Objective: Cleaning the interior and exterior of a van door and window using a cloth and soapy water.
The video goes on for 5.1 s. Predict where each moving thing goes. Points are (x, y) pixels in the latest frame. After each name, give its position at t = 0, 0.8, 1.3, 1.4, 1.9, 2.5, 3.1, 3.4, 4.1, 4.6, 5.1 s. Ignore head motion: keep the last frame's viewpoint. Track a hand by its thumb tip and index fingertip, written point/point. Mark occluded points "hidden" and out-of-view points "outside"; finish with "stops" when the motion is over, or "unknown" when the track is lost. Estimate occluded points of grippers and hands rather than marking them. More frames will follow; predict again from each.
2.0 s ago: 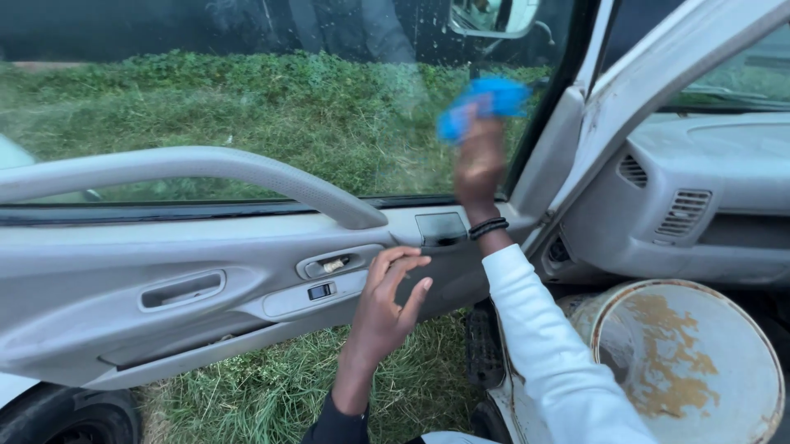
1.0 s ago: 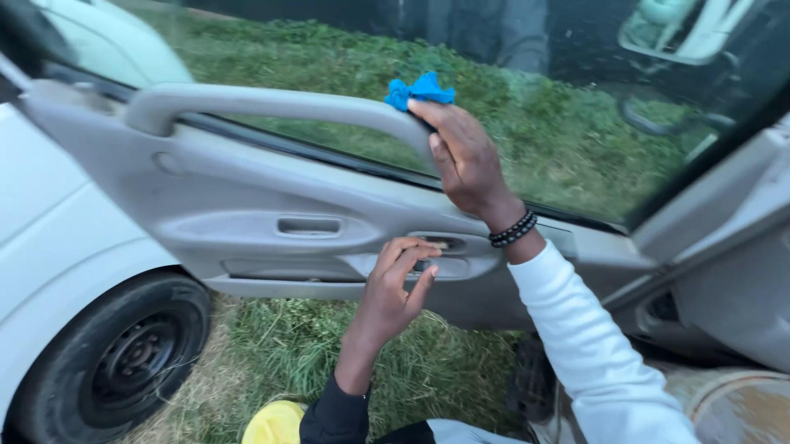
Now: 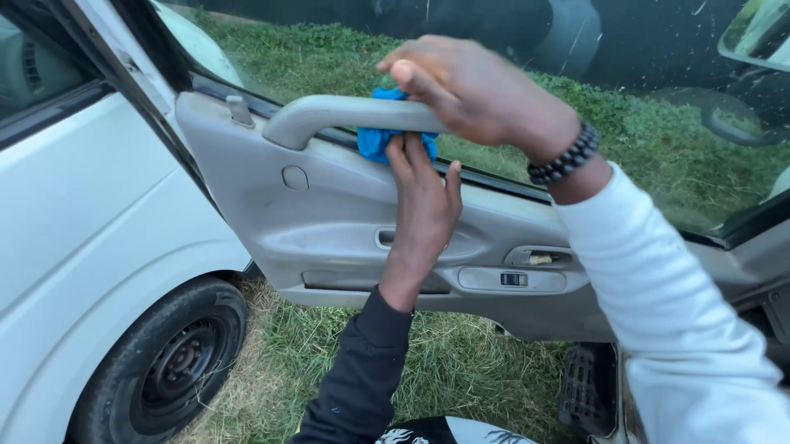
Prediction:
blue cleaning cloth: (393, 133) (500, 174) (525, 197) (525, 198) (695, 193) outside (638, 230) (789, 371) outside (670, 424) (653, 440)
left hand: (458, 162)/(412, 122) (522, 205)/(539, 196) (530, 232)/(539, 221) (545, 240)/(552, 229) (585, 253)/(586, 240) (632, 281)/(634, 274) (669, 300)/(675, 271) (769, 396)/(786, 359) outside outside outside
right hand: (402, 76)/(389, 63) (590, 145)/(545, 146) (600, 186)/(556, 203) (586, 197)/(559, 203) (743, 179)/(747, 176) (724, 182)/(747, 165) (668, 249)/(649, 223) outside outside (673, 443)/(677, 440) (688, 435)/(681, 435)

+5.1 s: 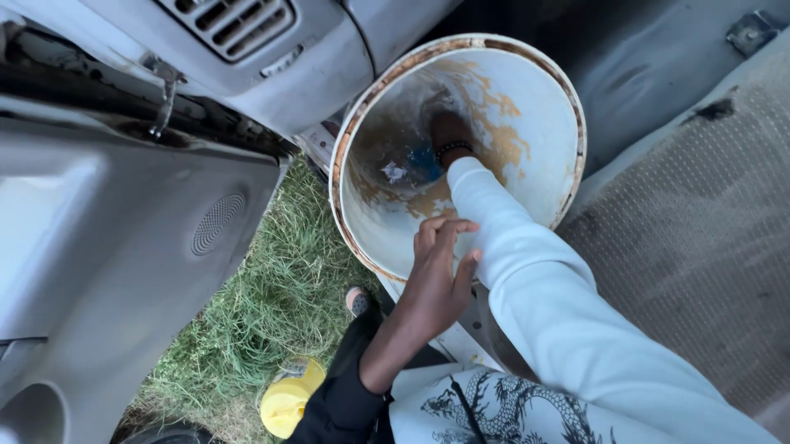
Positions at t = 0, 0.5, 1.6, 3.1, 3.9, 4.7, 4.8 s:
blue cleaning cloth: (427, 159) (426, 162) (453, 138) (442, 143) (434, 149) (444, 141) (441, 156)
left hand: (476, 254)/(471, 224) (447, 220)/(437, 203) (445, 120)/(455, 107) (411, 188)/(416, 134) (412, 176)/(404, 135) (429, 174)/(404, 129) (437, 161)/(401, 119)
right hand: (438, 126)/(438, 128) (430, 152)/(431, 151) (469, 143)/(442, 109) (429, 118)/(424, 112) (445, 105)/(440, 136) (459, 102)/(435, 128) (448, 106)/(433, 127)

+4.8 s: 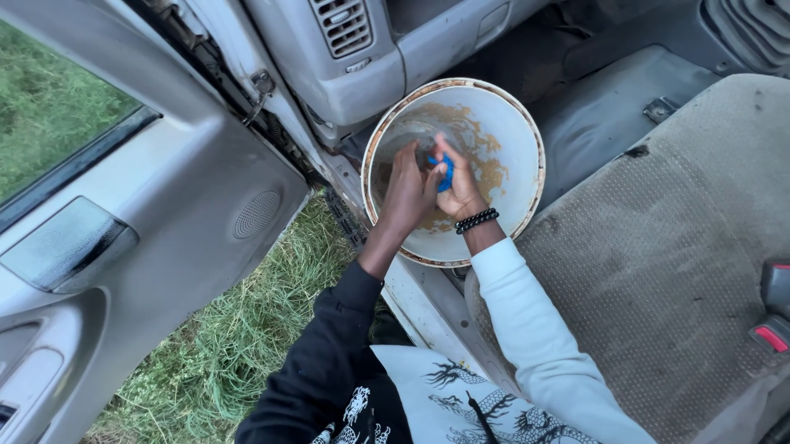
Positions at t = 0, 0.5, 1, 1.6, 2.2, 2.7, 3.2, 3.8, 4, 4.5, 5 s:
blue cleaning cloth: (444, 170) (455, 160) (451, 150) (448, 146) (444, 155) (391, 159) (189, 246) outside outside outside outside
left hand: (441, 170)/(417, 139) (476, 156)/(452, 144) (479, 173)/(448, 140) (479, 171)/(440, 133) (473, 183)/(435, 144) (399, 175)/(378, 128) (180, 253)/(144, 235) outside outside outside outside
right hand: (451, 134)/(439, 152) (458, 121)/(439, 122) (473, 118)/(454, 112) (470, 133)/(454, 120) (441, 153)/(448, 137) (418, 137)/(388, 118) (181, 215)/(173, 201) outside outside outside (31, 180)/outside

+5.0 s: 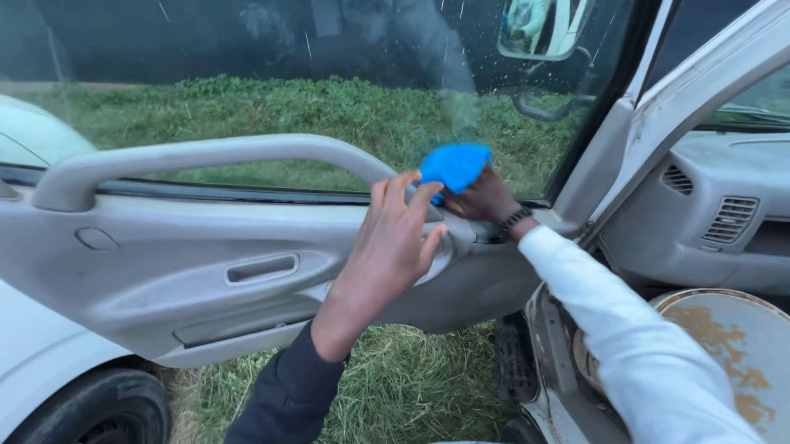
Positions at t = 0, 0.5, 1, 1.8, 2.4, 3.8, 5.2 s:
blue cleaning cloth: (453, 168) (421, 168) (472, 159) (531, 5) outside outside outside
left hand: (435, 229)/(432, 186) (520, 240)/(517, 203) (592, 237)/(593, 212) (523, 211)/(526, 176) (463, 110)/(465, 51) outside outside
right hand: (442, 196)/(434, 170) (414, 198)/(402, 183) (459, 177)/(460, 141) (466, 17)/outside outside outside outside

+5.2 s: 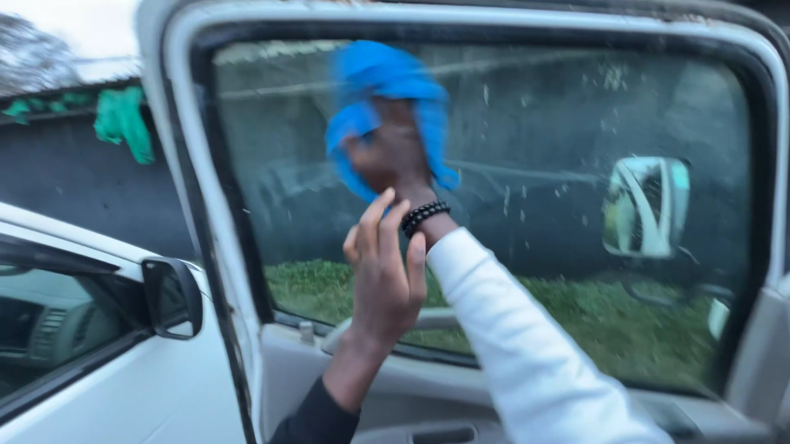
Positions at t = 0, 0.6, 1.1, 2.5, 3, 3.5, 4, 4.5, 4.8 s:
blue cleaning cloth: (386, 113) (559, 133) (573, 185) (705, 149) (717, 308) (754, 173) (728, 300) (727, 310) (726, 358)
left hand: (426, 242)/(411, 206) (406, 255)/(393, 228) (587, 268)/(580, 225) (743, 220)/(674, 157) (748, 374)/(714, 288) outside/(738, 172) outside/(713, 291) outside/(764, 320) (784, 426)/(695, 369)
right hand: (380, 117)/(415, 69) (478, 131)/(512, 92) (565, 187)/(586, 143) (647, 180)/(655, 139) (674, 300)/(699, 275) (698, 191)/(722, 151) (678, 305)/(704, 272) (665, 308)/(691, 273) (644, 352)/(678, 319)

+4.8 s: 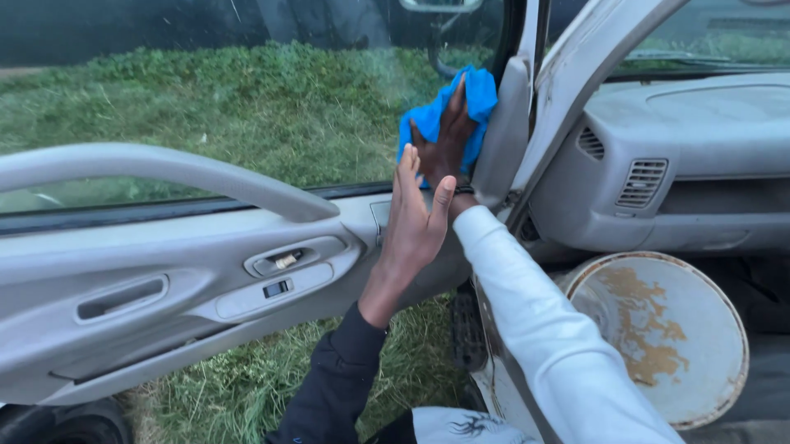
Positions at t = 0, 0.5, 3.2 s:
blue cleaning cloth: (449, 121) (416, 184) outside
left hand: (454, 183)/(404, 142) (466, 223)/(428, 184) unknown
right hand: (385, 130)/(411, 85) (384, 169)/(425, 130) unknown

